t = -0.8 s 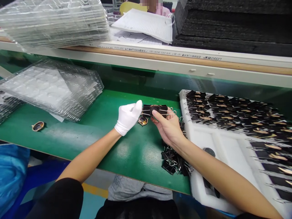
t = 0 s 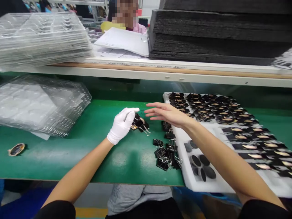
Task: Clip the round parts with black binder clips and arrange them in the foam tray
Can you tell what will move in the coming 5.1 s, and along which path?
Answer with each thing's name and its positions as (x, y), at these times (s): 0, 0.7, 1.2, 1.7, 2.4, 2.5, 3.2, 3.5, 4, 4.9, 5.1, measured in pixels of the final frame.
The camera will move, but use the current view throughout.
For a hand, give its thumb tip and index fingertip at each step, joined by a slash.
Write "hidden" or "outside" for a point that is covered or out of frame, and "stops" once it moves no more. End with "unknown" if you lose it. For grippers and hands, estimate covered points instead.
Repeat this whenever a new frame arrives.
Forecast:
gold watch case with dark disc: (139, 122) (270, 143) (280, 178) (277, 177) (276, 178) (276, 178) hidden hidden hidden hidden hidden
dark round disc: hidden (195, 142) (195, 142) (195, 142) (195, 142) (195, 142) (195, 142) (194, 143) (149, 122) (137, 125) (134, 127)
black binder clip: (144, 127) outside hidden hidden hidden hidden hidden hidden hidden hidden hidden
black binder clip: (136, 117) (251, 142) (265, 176) (261, 176) (260, 176) (261, 177) hidden hidden hidden hidden hidden
left hand: (133, 112)/(138, 111) (141, 125)/(145, 117) (147, 128)/(152, 120) (145, 126)/(149, 120) (144, 126)/(150, 122) (144, 126)/(150, 122) (116, 117)/(108, 123) (123, 119)/(120, 121) (140, 129)/(136, 120) (138, 131)/(136, 120) (138, 131)/(137, 123)
right hand: (150, 113)/(145, 108) (268, 147)/(256, 143) (281, 178)/(269, 175) (278, 180)/(271, 166) (285, 179)/(275, 175) (285, 179)/(277, 174) (199, 142)/(189, 137) (191, 142)/(191, 139) (149, 121)/(148, 121) (135, 125)/(142, 123) (133, 127)/(143, 125)

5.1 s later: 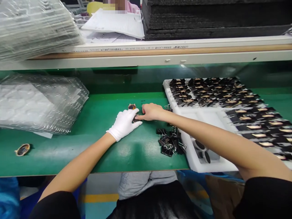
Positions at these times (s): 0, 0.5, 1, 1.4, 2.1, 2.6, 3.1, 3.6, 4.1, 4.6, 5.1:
gold watch case: (136, 119) (136, 121) (137, 117) (139, 121) (141, 122) (141, 121) (140, 120) (138, 117) (138, 120) (139, 123) (138, 112)
dark round disc: (136, 119) (136, 121) (136, 116) (138, 120) (139, 120) (140, 120) (140, 119) (138, 116) (137, 119) (139, 122) (138, 111)
black binder clip: hidden (161, 130) (140, 114) (144, 119) (146, 114) (146, 116) (145, 117) (138, 114) (138, 121) (139, 124) (132, 111)
black binder clip: hidden hidden hidden hidden hidden hidden hidden (167, 108) (143, 111) (143, 114) (145, 112)
left hand: (140, 122)/(138, 114) (139, 124)/(135, 121) (138, 115)/(139, 110) (145, 124)/(141, 126) (144, 119)/(143, 126) (145, 121)/(143, 125) (147, 121)/(144, 121) (141, 114)/(140, 111) (141, 118)/(141, 112) (143, 119)/(143, 115) (136, 108)/(129, 109)
right hand: (135, 119)/(144, 116) (161, 131)/(167, 133) (147, 115)/(142, 115) (148, 101)/(144, 111) (152, 91)/(148, 110) (149, 95)/(147, 113) (146, 96)/(146, 114) (170, 106)/(169, 108) (145, 114)/(145, 108) (145, 113)/(146, 112) (148, 109)/(148, 110)

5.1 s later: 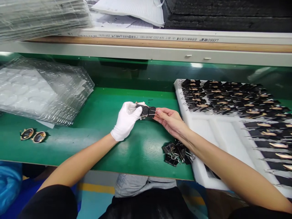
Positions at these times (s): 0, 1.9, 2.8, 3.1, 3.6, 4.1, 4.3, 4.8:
gold watch case: (144, 111) (247, 121) hidden hidden hidden hidden hidden (238, 122)
gold watch case: (138, 105) (138, 105) (138, 105) (142, 110) (150, 114) (150, 114) (150, 115) (156, 121)
dark round disc: (201, 141) (201, 141) (203, 135) (171, 116) (157, 111) (149, 113) (150, 115) (156, 120)
black binder clip: (139, 109) (226, 120) hidden hidden hidden hidden hidden hidden
black binder clip: (152, 112) (259, 123) hidden hidden hidden hidden hidden hidden
left hand: (143, 107)/(135, 107) (144, 121)/(148, 112) (140, 109)/(135, 110) (144, 114)/(143, 105) (144, 119)/(143, 110) (144, 118)/(143, 109) (144, 118)/(143, 110) (158, 122)/(150, 127)
right hand: (156, 110)/(155, 110) (241, 121)/(237, 117) (203, 139)/(198, 133) (173, 122)/(167, 114) (157, 116)/(154, 109) (151, 118)/(147, 109) (151, 119)/(149, 113) (158, 128)/(153, 120)

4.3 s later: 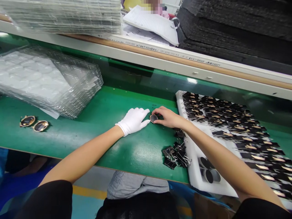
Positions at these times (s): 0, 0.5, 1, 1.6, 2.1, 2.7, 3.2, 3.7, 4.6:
gold watch case: (154, 119) (161, 124) (191, 122) (171, 129) (167, 133) (170, 130) (173, 122) (172, 125) (174, 130)
dark round disc: (154, 118) (158, 123) (181, 122) (166, 129) (164, 133) (166, 131) (170, 122) (169, 125) (170, 130)
black binder clip: hidden hidden (172, 146) (163, 119) (160, 126) (162, 127) (164, 126) (166, 127) (179, 139)
black binder clip: hidden hidden hidden (155, 139) (155, 139) (155, 139) (155, 139) (155, 139) (156, 127)
left hand: (148, 120)/(148, 113) (163, 125)/(154, 129) (170, 148)/(162, 148) (157, 116)/(157, 116) (160, 130)/(148, 133) (160, 132)/(151, 134) (161, 130)/(154, 134) (162, 132)/(153, 135) (161, 119)/(151, 126)
right hand: (155, 122)/(152, 116) (164, 130)/(159, 123) (193, 123)/(188, 119) (174, 130)/(171, 126) (168, 134)/(165, 129) (172, 131)/(168, 128) (174, 123)/(172, 118) (171, 127)/(170, 123) (172, 130)/(169, 129)

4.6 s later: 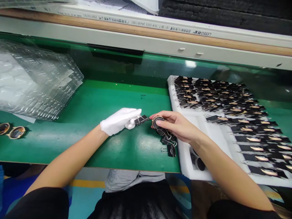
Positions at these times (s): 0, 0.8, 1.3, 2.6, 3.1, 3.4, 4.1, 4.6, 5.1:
gold watch case: (158, 123) (156, 131) (159, 124) (152, 124) (153, 124) (151, 121) (152, 121) (224, 124) (226, 125)
dark round disc: (158, 122) (157, 130) (160, 123) (152, 124) (153, 127) (151, 123) (152, 123) hidden hidden
black binder clip: (163, 132) (165, 130) (168, 124) (159, 125) (159, 124) (158, 120) (160, 120) (240, 125) (241, 127)
black binder clip: (141, 120) (148, 123) (150, 125) (145, 124) (145, 122) (144, 119) (145, 120) (212, 124) (216, 125)
left hand: (144, 111)/(136, 120) (145, 127)/(133, 128) (146, 125)/(131, 128) (144, 117)/(147, 118) (150, 125)/(148, 123) (150, 119)/(148, 118) (147, 118)/(148, 116) (143, 124)/(148, 108) (143, 119)/(148, 108)
right hand: (155, 123)/(153, 122) (152, 135)/(149, 133) (156, 128)/(154, 123) (153, 135)/(150, 109) (152, 127)/(150, 115) (158, 113)/(161, 127) (157, 119)/(157, 121) (223, 129)/(216, 124) (228, 125)/(223, 124)

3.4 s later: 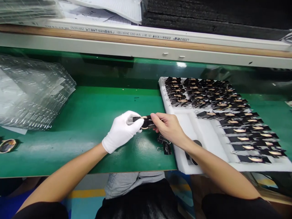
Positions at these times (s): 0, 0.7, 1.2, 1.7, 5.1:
gold watch case: (145, 122) (146, 122) (221, 119) (220, 120) hidden
black binder clip: (151, 120) (152, 121) (223, 119) (227, 120) hidden
black binder clip: (137, 121) (139, 121) (208, 120) (210, 120) hidden
gold watch case: (7, 146) (7, 146) hidden hidden (107, 114)
left hand: (143, 120)/(141, 120) (140, 119)/(141, 117) (136, 125)/(140, 110) (137, 120)/(140, 110) (117, 105)/(116, 104)
right hand: (150, 114)/(154, 127) (149, 120)/(150, 121) (209, 123)/(203, 120) (216, 120)/(212, 119) (142, 125)/(142, 122)

